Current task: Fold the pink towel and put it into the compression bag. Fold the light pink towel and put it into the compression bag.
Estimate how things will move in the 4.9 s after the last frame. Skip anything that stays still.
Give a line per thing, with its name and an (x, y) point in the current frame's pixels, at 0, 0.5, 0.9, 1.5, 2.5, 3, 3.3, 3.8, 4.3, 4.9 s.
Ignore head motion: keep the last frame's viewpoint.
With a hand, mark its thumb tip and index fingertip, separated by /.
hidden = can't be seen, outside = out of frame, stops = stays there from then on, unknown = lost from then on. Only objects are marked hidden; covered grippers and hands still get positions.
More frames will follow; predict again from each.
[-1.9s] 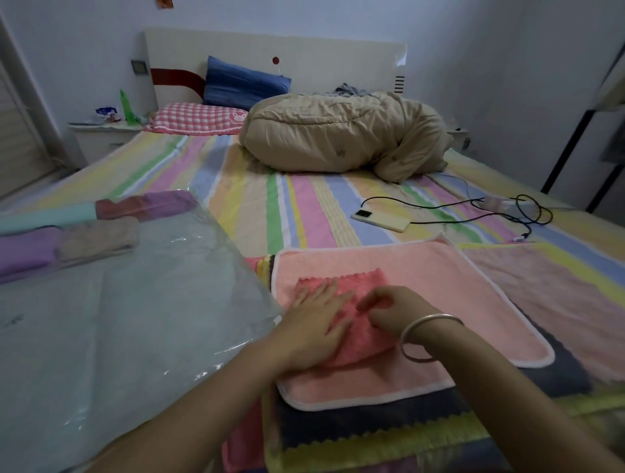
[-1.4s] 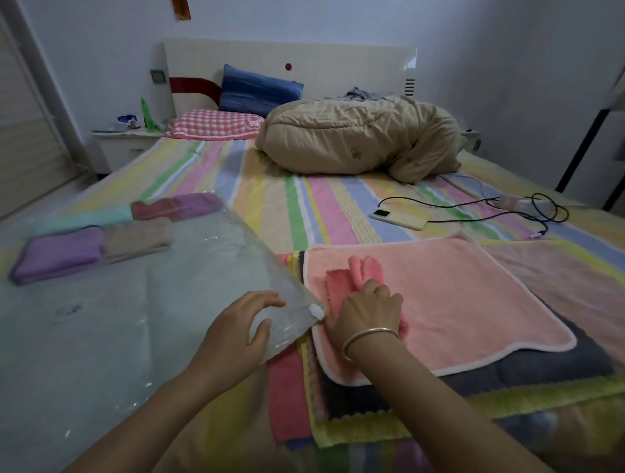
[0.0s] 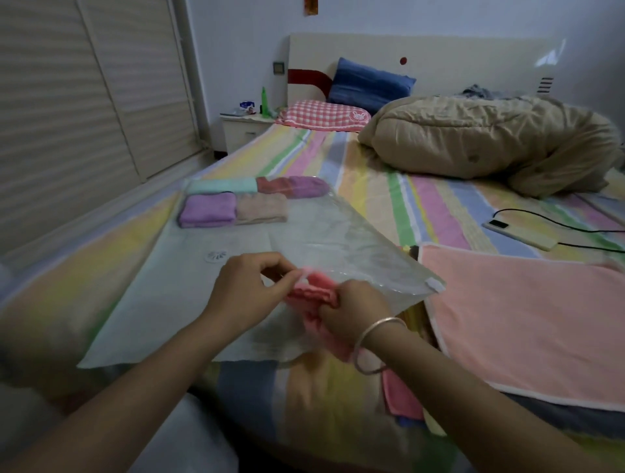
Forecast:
pink towel: (316, 304) (304, 222) (304, 212) (305, 199) (315, 201) (310, 208) stops
light pink towel with white trim: (532, 322) (532, 322) (532, 322) (532, 322) (532, 322) (532, 322) (532, 322) (532, 322) (580, 327) (573, 327)
clear plastic compression bag: (254, 268) (267, 264) (269, 252) (267, 257) (267, 257) (267, 257) (261, 255) (289, 280) stops
left hand: (299, 273)/(298, 280) (257, 194)/(263, 199) (247, 200)/(245, 188) (250, 212)/(243, 201) (249, 215)/(243, 202) (276, 199)/(280, 191) (377, 239)/(381, 227) (452, 318)/(455, 301) (406, 314)/(410, 303) (485, 360)/(500, 345)
right hand: (316, 300)/(308, 281) (299, 223)/(306, 225) unknown

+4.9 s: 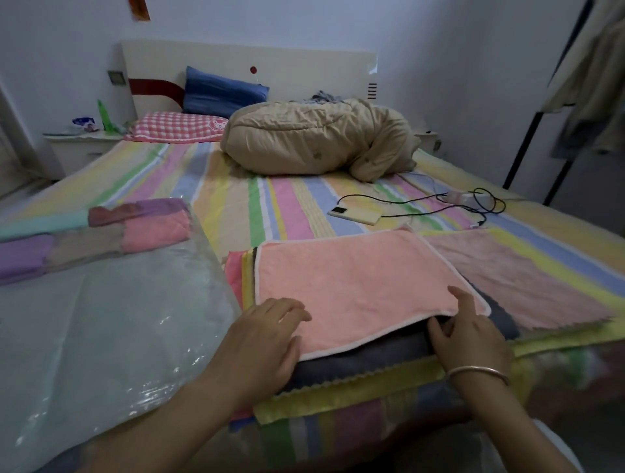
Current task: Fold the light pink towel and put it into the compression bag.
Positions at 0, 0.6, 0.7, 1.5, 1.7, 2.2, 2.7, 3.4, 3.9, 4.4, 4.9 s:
light pink towel with white trim: (361, 288) (328, 292) (327, 282) (325, 301) (322, 303) (316, 299) (317, 301) (314, 263) (326, 316) (324, 319) (335, 315)
left hand: (295, 339)/(310, 321) (281, 284)/(291, 288) (269, 276)/(276, 281) (271, 262)/(272, 243) (265, 265)/(265, 246) (328, 300)/(332, 273) (337, 362)/(331, 328) (262, 279)/(271, 266) (272, 273)/(261, 297) (274, 259)/(269, 253) (330, 310)/(322, 272)
right hand: (433, 316)/(452, 286) (359, 305)/(354, 286) (319, 318)/(309, 302) (314, 355)/(285, 332) (307, 364)/(274, 342) (334, 339)/(325, 318) (380, 341)/(360, 311) (369, 260)/(360, 262) (367, 276)/(360, 281) (361, 266)/(369, 291) (352, 293)/(364, 255)

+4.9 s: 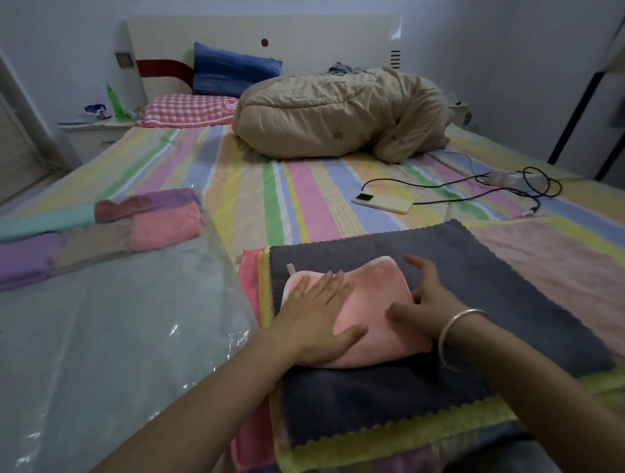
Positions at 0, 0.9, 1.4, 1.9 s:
light pink towel with white trim: (359, 312) (312, 308) (360, 335) (335, 323)
clear plastic compression bag: (107, 327) (107, 327) (107, 327) (82, 342)
left hand: (362, 325)/(350, 276) (294, 281)/(284, 264) (337, 299)/(350, 267) (251, 361)/(253, 314)
right hand: (389, 306)/(402, 257) (327, 301)/(355, 286) (375, 316)/(348, 288) (339, 325)/(335, 263)

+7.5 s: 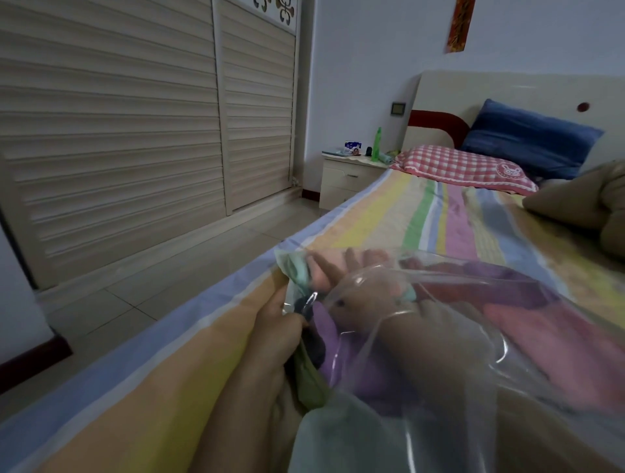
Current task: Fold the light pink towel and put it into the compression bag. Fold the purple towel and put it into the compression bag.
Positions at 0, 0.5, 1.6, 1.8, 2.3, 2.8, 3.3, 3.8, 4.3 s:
light pink towel with white trim: (337, 273) (361, 281) stops
clear plastic compression bag: (439, 380) outside outside outside outside stops
left hand: (303, 322)/(319, 293) outside/(330, 448) unknown
right hand: (319, 291)/(322, 250) outside unknown

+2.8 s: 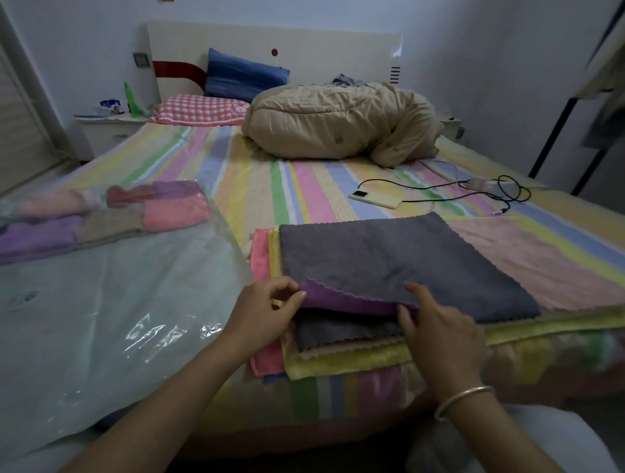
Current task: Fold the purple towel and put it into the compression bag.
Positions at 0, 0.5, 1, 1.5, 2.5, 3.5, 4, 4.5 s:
purple towel with gray reverse side: (395, 265) (382, 267) (368, 270) (355, 276) (348, 278) (340, 270) (345, 259) (343, 278)
left hand: (302, 292)/(303, 297) (297, 300)/(300, 305) (300, 269)/(303, 279) (304, 254)/(284, 245) (295, 249)/(287, 224) (396, 320)/(381, 277) (302, 278)/(321, 266) (295, 254)/(287, 274)
right hand: (403, 312)/(411, 288) (481, 279)/(489, 275) (378, 290)/(376, 271) (327, 340)/(314, 313) (345, 352)/(315, 333) (403, 284)/(382, 277) (411, 262)/(395, 253) (383, 240)/(384, 258)

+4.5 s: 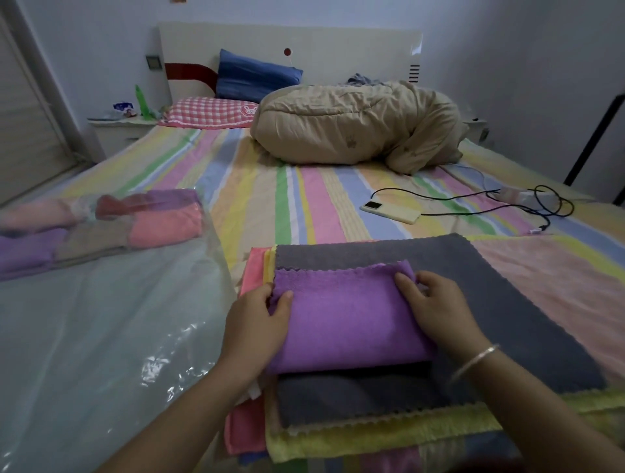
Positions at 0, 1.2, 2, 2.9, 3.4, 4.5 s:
purple towel with gray reverse side: (347, 319) (355, 307) (300, 306) (331, 332) (340, 337) outside
clear plastic compression bag: (107, 327) (107, 327) (107, 327) (107, 327) (107, 327) (63, 324)
left hand: (288, 288)/(276, 313) (359, 312)/(352, 276) (303, 283)/(286, 264) (332, 277)/(339, 249) (321, 297)/(328, 275) outside
right hand: (397, 272)/(399, 293) (376, 304)/(392, 285) (287, 305)/(277, 275) (333, 289)/(336, 283) (337, 329)/(314, 303) outside/(8, 427)

